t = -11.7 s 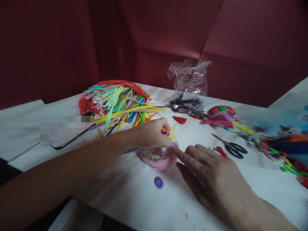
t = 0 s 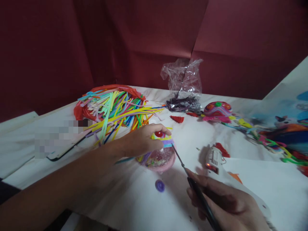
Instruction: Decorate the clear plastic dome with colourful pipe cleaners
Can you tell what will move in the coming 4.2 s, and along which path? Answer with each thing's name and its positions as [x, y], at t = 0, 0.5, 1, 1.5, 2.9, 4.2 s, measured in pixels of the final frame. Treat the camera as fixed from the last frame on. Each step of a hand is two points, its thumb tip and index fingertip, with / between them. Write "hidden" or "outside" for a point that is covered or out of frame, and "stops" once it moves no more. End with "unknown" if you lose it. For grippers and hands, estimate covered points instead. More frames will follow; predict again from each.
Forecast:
black-handled scissors: hidden hidden [194, 181] [195, 178] hidden [203, 182]
light blue pipe cleaner: [127, 159] [134, 169] [132, 170] [131, 169] [129, 161] [128, 157]
left hand: [162, 144]/[171, 138] [166, 150]/[170, 139] [164, 145]/[171, 141] [163, 144]/[171, 138] [159, 143]/[172, 143] [158, 142]/[171, 144]

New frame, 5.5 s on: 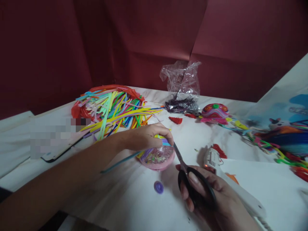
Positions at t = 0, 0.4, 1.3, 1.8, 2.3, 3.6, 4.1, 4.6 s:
black-handled scissors: [190, 178] [186, 180] [189, 180] [187, 181] [184, 180] hidden hidden [259, 179]
right hand: [188, 174]/[183, 189] [183, 174]/[181, 192] [182, 175]/[181, 186] [182, 178]/[178, 182] [178, 180]/[178, 183] unknown

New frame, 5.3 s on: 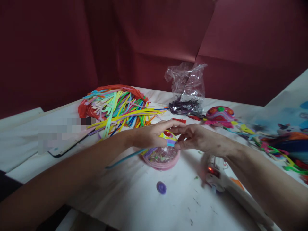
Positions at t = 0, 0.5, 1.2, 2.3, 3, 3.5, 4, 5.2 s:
clear plastic dome decorated with pipe cleaners: [163, 153] [164, 148] [163, 146] [165, 151] [162, 149] [162, 148] [164, 151] [167, 153]
light blue pipe cleaner: [131, 155] [128, 158] [167, 136] [125, 165] [128, 155] [128, 153] [130, 153] [178, 153]
left hand: [173, 145]/[187, 128] [167, 138]/[169, 125] [158, 133]/[160, 135] [163, 135]/[161, 138] [158, 134]/[159, 138] [159, 136]/[160, 139] [162, 138]/[163, 141] [170, 140]/[168, 142]
right hand: [174, 147]/[164, 140] [176, 146]/[176, 140] [173, 145]/[178, 144] [172, 147]/[178, 145] [171, 149]/[178, 146] [171, 152]/[177, 146] [178, 153]/[182, 154] [176, 141]/[179, 142]

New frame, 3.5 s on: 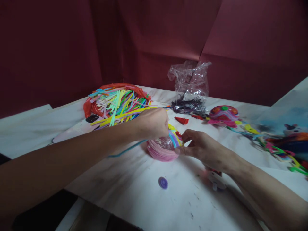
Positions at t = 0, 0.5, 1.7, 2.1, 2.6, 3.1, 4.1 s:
clear plastic dome decorated with pipe cleaners: [165, 144] [166, 147] [170, 149] [170, 150] [172, 149] stops
light blue pipe cleaner: [132, 148] [133, 148] [180, 149] [179, 150] [181, 150] [183, 150] [184, 149]
left hand: [162, 133]/[163, 136] [165, 135]/[166, 138] [173, 137]/[170, 138] [171, 136]/[173, 140] [167, 136]/[172, 140] [168, 135]/[171, 139] [173, 136]/[177, 138]
right hand: [173, 148]/[179, 143] [180, 148]/[184, 150] [178, 138]/[181, 139] [179, 140]/[184, 140] [181, 141]/[187, 141] [184, 144]/[191, 144] [185, 146]/[194, 147]

